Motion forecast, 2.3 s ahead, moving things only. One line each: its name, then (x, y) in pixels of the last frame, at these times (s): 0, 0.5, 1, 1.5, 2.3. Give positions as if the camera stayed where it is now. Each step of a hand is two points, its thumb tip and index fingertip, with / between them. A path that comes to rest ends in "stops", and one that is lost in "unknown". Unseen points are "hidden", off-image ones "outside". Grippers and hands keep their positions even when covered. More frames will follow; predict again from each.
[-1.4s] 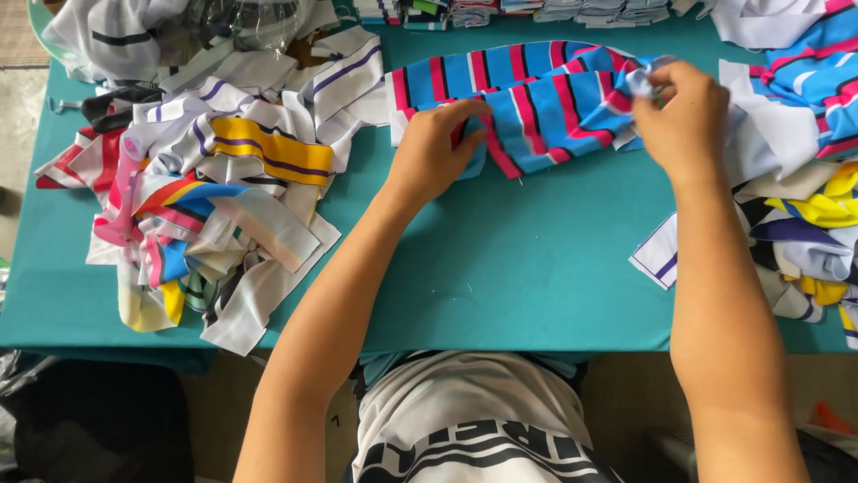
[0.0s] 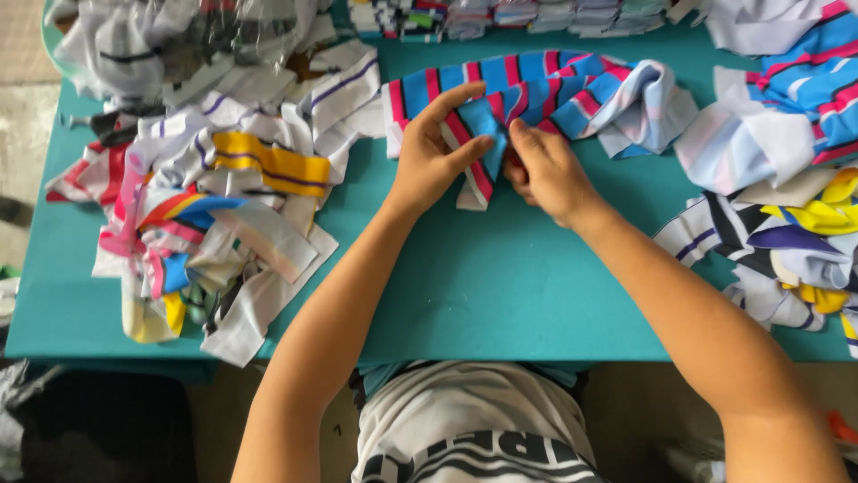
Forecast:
left hand: (493, 136)/(483, 88) (500, 129)/(482, 72) (507, 143)/(488, 74) stops
right hand: (515, 122)/(518, 164) (529, 116)/(523, 171) (530, 128)/(537, 179) (529, 130)/(530, 178) (532, 130)/(528, 180)

